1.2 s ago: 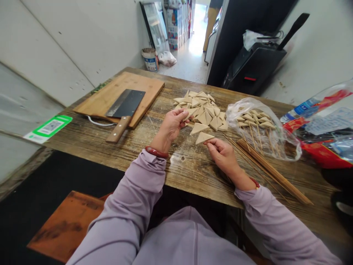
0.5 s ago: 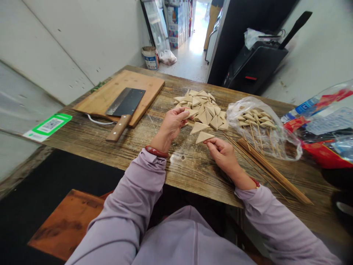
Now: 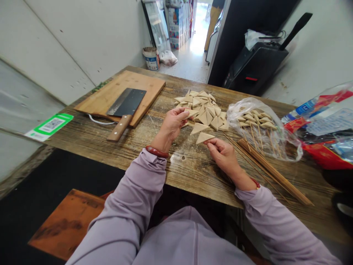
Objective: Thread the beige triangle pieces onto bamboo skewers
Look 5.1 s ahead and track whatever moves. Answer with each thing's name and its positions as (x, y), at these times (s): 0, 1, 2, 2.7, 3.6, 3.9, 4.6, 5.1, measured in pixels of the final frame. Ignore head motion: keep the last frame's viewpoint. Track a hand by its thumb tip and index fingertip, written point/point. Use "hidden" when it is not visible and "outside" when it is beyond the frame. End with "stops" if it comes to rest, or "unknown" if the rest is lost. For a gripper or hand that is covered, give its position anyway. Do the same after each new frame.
beige triangle piece: (192, 113) (193, 115) (196, 117) (197, 119) (193, 117) (193, 117) (194, 117) (196, 116)
left hand: (192, 113)/(190, 111) (194, 116)/(193, 113) (197, 113)/(194, 123) (200, 117)/(195, 126) (197, 115)/(193, 122) (197, 113)/(194, 122) (197, 115)/(197, 122) (197, 112)/(196, 119)

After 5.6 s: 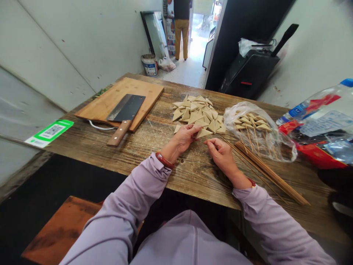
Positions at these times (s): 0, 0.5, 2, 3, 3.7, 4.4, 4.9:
left hand: (204, 126)/(200, 129) (208, 129)/(203, 131) (204, 126)/(203, 127) (195, 120)/(192, 122) (196, 120)/(192, 122) stops
right hand: (208, 143)/(205, 146) (208, 142)/(205, 146) (208, 143)/(205, 146) (207, 146)/(200, 143) (207, 148)/(200, 143) stops

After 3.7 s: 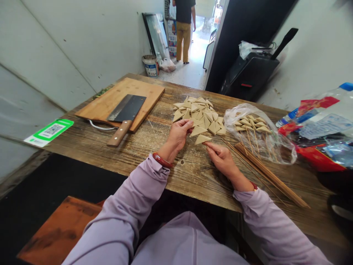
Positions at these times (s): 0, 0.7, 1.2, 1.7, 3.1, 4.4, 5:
beige triangle piece: (202, 139) (202, 140) (203, 140) (203, 138) (202, 140) hidden (212, 130)
beige triangle piece: (198, 131) (198, 133) (198, 133) (199, 130) (197, 132) hidden (208, 121)
beige triangle piece: (195, 124) (196, 125) (196, 126) (194, 124) (193, 124) hidden (205, 113)
thin bamboo skewer: (205, 145) (206, 145) (206, 146) (207, 144) (205, 146) hidden (215, 136)
left hand: (197, 122)/(193, 123) (198, 122)/(195, 124) (198, 124)/(195, 124) (189, 115)/(194, 120) (194, 118)/(191, 125) (200, 121)/(199, 128) (203, 121)/(201, 126)

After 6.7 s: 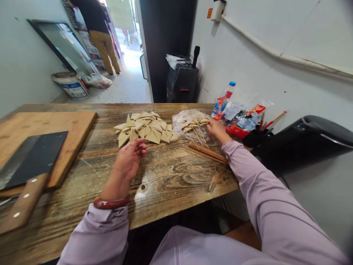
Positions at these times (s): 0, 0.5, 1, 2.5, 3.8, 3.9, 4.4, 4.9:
thin bamboo skewer: hidden hidden hidden hidden (193, 157) (193, 158) (175, 168) (172, 168)
left hand: (137, 137)/(144, 140) (137, 139)/(143, 142) (141, 141)/(145, 143) (154, 146)/(155, 150) (151, 145)/(154, 148) (151, 146)/(153, 149) (130, 142)/(132, 142) unknown
right hand: (208, 125)/(206, 125) (204, 128)/(200, 125) (198, 150)/(194, 148) (196, 155)/(199, 158) (195, 157)/(196, 158) (196, 154)/(196, 156) (161, 157)/(164, 155) (157, 156)/(161, 157)

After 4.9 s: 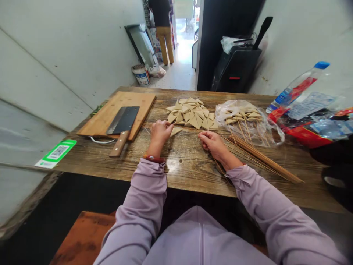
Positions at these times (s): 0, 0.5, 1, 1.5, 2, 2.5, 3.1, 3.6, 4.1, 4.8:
beige triangle piece: (175, 132) (183, 130) (198, 119) (184, 124) (186, 125) (187, 125) (191, 125) (187, 124) (183, 123) (184, 124)
right hand: (198, 136)/(200, 138) (197, 136)/(198, 138) (199, 143)/(191, 139) (197, 142)/(191, 136) (198, 142)/(190, 135) (199, 141)/(192, 138) (199, 139)/(195, 140) stops

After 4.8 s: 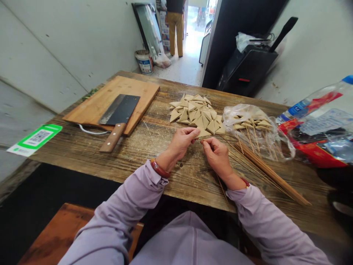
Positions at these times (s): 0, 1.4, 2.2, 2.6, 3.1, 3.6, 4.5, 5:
beige triangle piece: (202, 133) (198, 131) (202, 136) (201, 135) (201, 137) (197, 142) stops
beige triangle piece: hidden hidden hidden (179, 112) (187, 123) stops
left hand: (204, 131)/(201, 136) (199, 126)/(196, 135) (185, 119)/(186, 122) (184, 115)/(183, 115) (189, 123)/(184, 120) (186, 122)/(182, 121) (188, 122)/(183, 120) (189, 123)/(183, 121)

